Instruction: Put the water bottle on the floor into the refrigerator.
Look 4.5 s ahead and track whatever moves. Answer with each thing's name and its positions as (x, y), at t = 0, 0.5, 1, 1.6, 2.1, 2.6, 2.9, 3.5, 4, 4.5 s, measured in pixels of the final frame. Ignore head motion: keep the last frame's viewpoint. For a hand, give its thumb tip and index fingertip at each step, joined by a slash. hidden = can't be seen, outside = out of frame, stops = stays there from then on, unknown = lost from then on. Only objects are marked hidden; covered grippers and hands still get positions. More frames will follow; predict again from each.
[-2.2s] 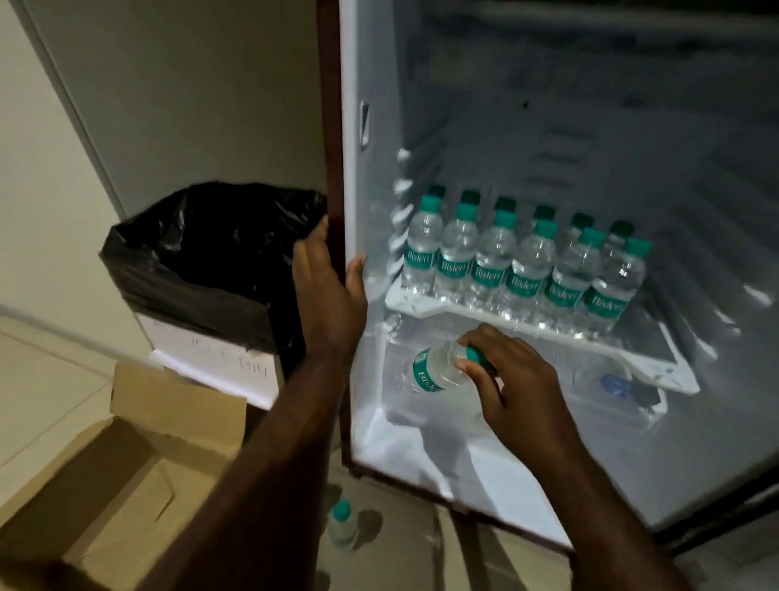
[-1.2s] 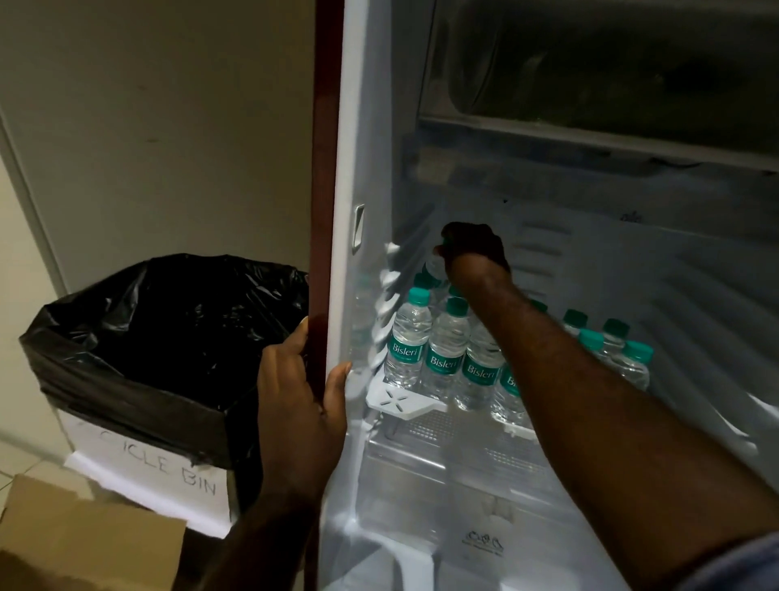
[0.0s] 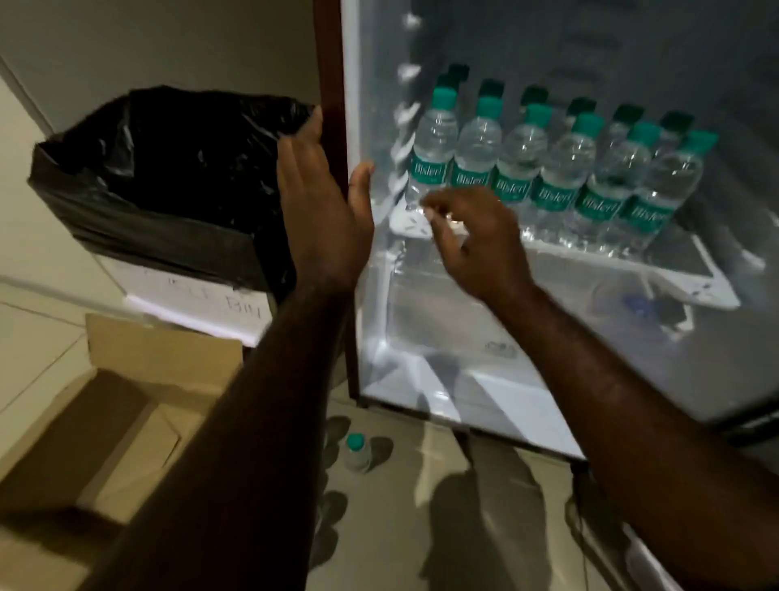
small water bottle with teal cap: (357, 453) (352, 460) (379, 463) (449, 363) (595, 35) outside (512, 33) (493, 86) stops
right hand: (435, 207)/(429, 199) (351, 465)/(342, 435) (387, 444)/(382, 425) (455, 330)/(468, 330) (600, 89)/(624, 82) (521, 6)/outside (511, 22)/(530, 9) (480, 89)/(494, 80) (498, 28)/(513, 8) (463, 304)/(454, 287)

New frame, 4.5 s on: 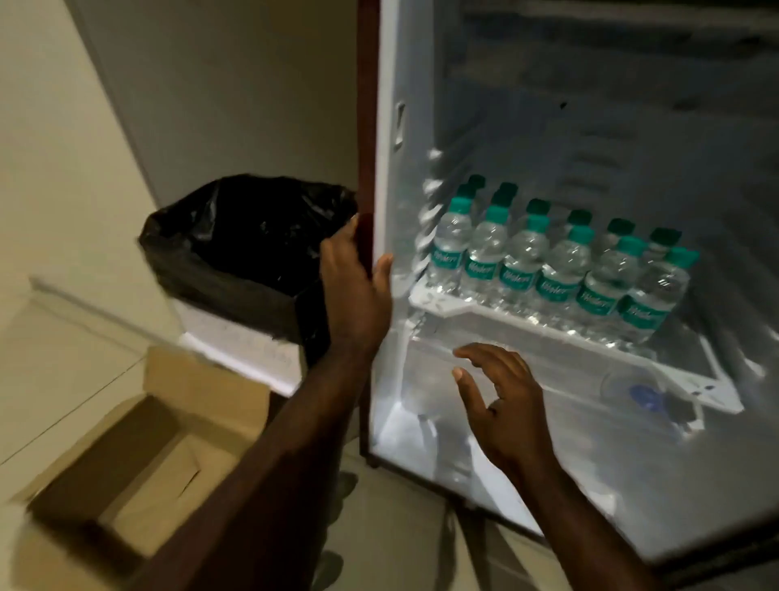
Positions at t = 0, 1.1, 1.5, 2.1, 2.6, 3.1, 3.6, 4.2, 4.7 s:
small water bottle with teal cap: hidden (280, 466) (283, 466) (281, 449) (331, 457) (419, 483) (460, 497) (461, 465) (538, 257)
small water bottle with teal cap: hidden (267, 491) (271, 493) (272, 490) (256, 475) (335, 502) (375, 535) stops
left hand: (385, 258)/(356, 221) (262, 505)/(260, 471) (268, 491)/(271, 467) (271, 475)/(271, 474) (246, 470)/(242, 448) (337, 477)/(324, 463) (385, 519)/(365, 515) (379, 460)/(359, 441) (384, 292)/(332, 243)
right hand: (458, 376)/(451, 360) (294, 478)/(290, 457) (282, 463)/(278, 443) (290, 448)/(278, 423) (343, 463)/(340, 422) (433, 467)/(433, 443) (477, 489)/(474, 466) (476, 453)/(477, 431) (563, 300)/(589, 268)

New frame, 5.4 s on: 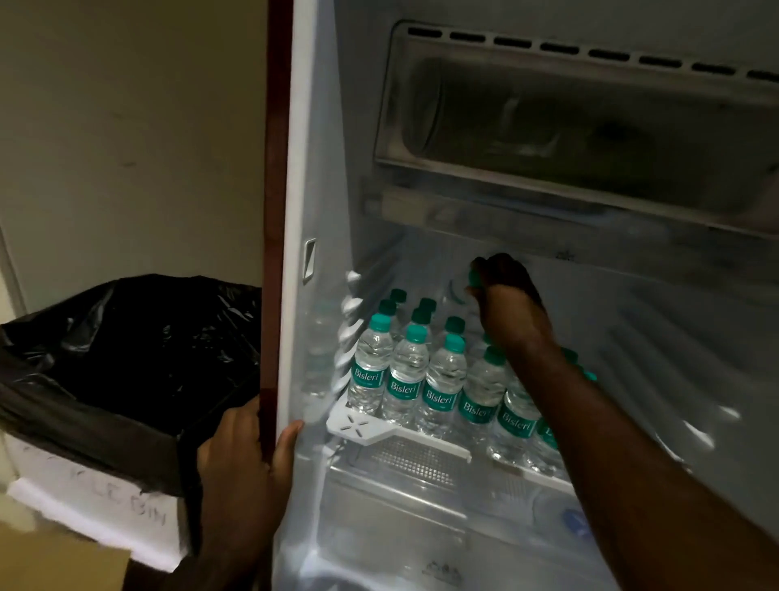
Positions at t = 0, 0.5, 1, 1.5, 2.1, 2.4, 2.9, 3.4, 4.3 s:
small water bottle with teal cap: (466, 285) (458, 306) (463, 314) stops
left hand: (293, 420)/(272, 402) (292, 420)/(268, 400) (293, 418)/(271, 403) (294, 420)/(269, 397) outside outside outside outside outside
right hand: (475, 286)/(476, 265) (451, 302)/(454, 298) (463, 298)/(469, 287) (468, 434)/(461, 419) outside outside outside outside (465, 574)/(470, 560)

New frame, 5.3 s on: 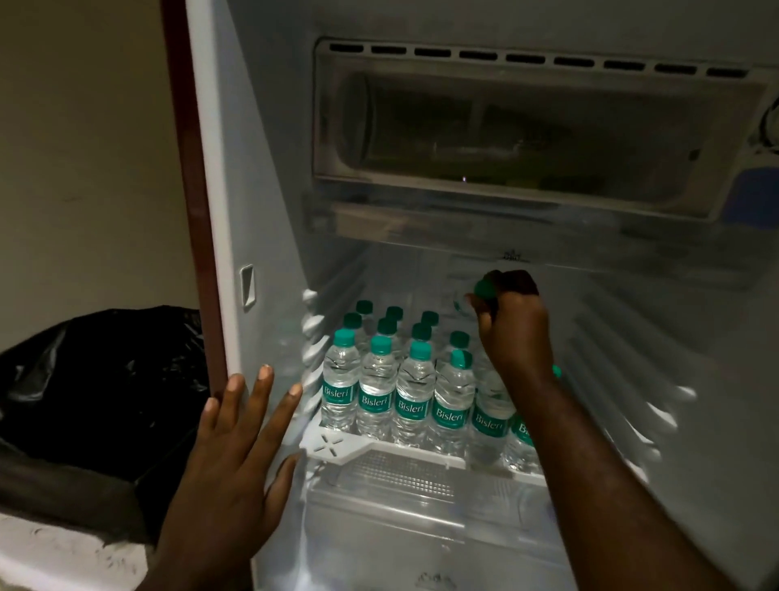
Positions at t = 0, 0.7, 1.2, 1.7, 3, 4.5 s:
small water bottle with teal cap: (475, 297) (463, 326) stops
small water bottle with teal cap: outside outside outside outside outside (491, 311)
left hand: (298, 447)/(290, 380) (295, 439)/(286, 377) (294, 440)/(292, 377) (267, 464)/(230, 418) (264, 470)/(216, 424) (267, 486)/(230, 419)
right hand: (474, 294)/(488, 280) (443, 322)/(468, 314) (456, 297)/(472, 292) outside outside (512, 310)/(503, 285)

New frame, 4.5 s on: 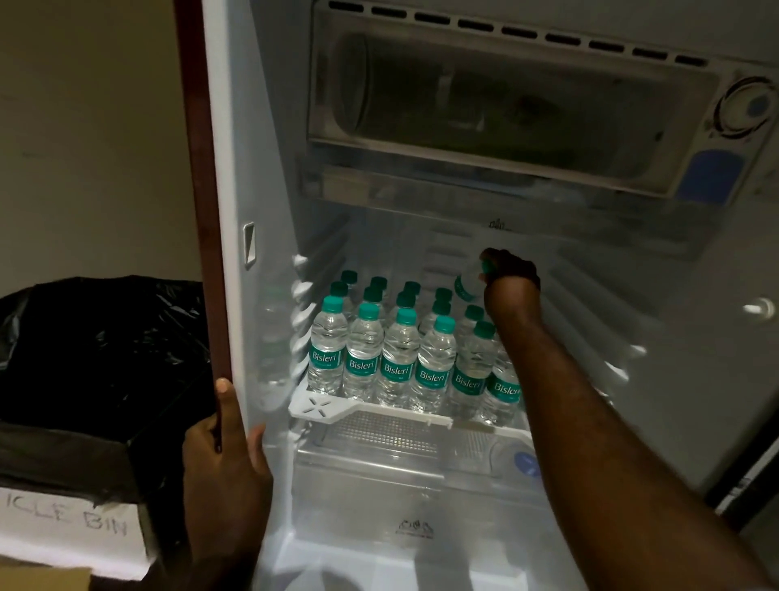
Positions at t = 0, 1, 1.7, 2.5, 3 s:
small water bottle with teal cap: outside outside outside outside (359, 581)
small water bottle with teal cap: (472, 280) (474, 303) stops
left hand: (261, 444)/(225, 379) (261, 430)/(217, 374) stops
right hand: (491, 280)/(483, 257) (491, 289)/(477, 261) outside outside (387, 538)/(390, 525)

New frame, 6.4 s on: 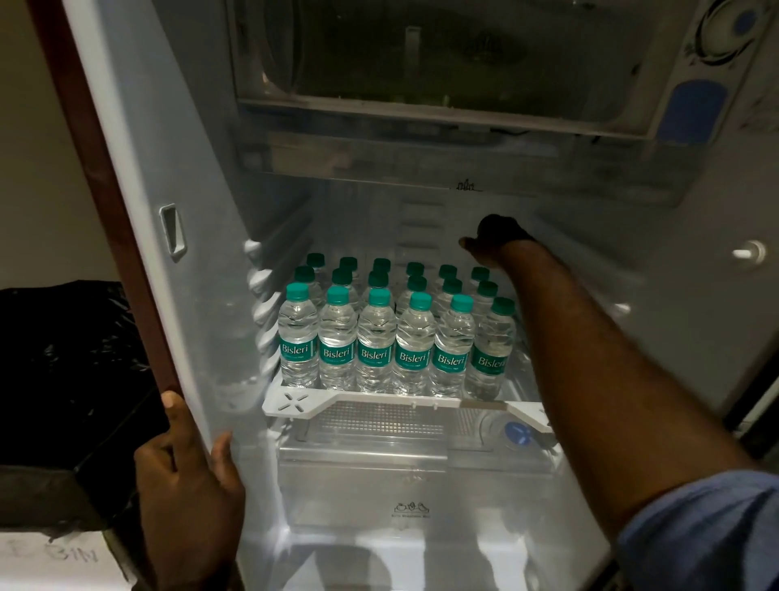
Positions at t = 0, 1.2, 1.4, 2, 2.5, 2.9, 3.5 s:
left hand: (224, 435)/(161, 390) outside outside outside outside outside outside
right hand: (465, 229)/(479, 224) outside outside outside outside outside outside/(403, 587)

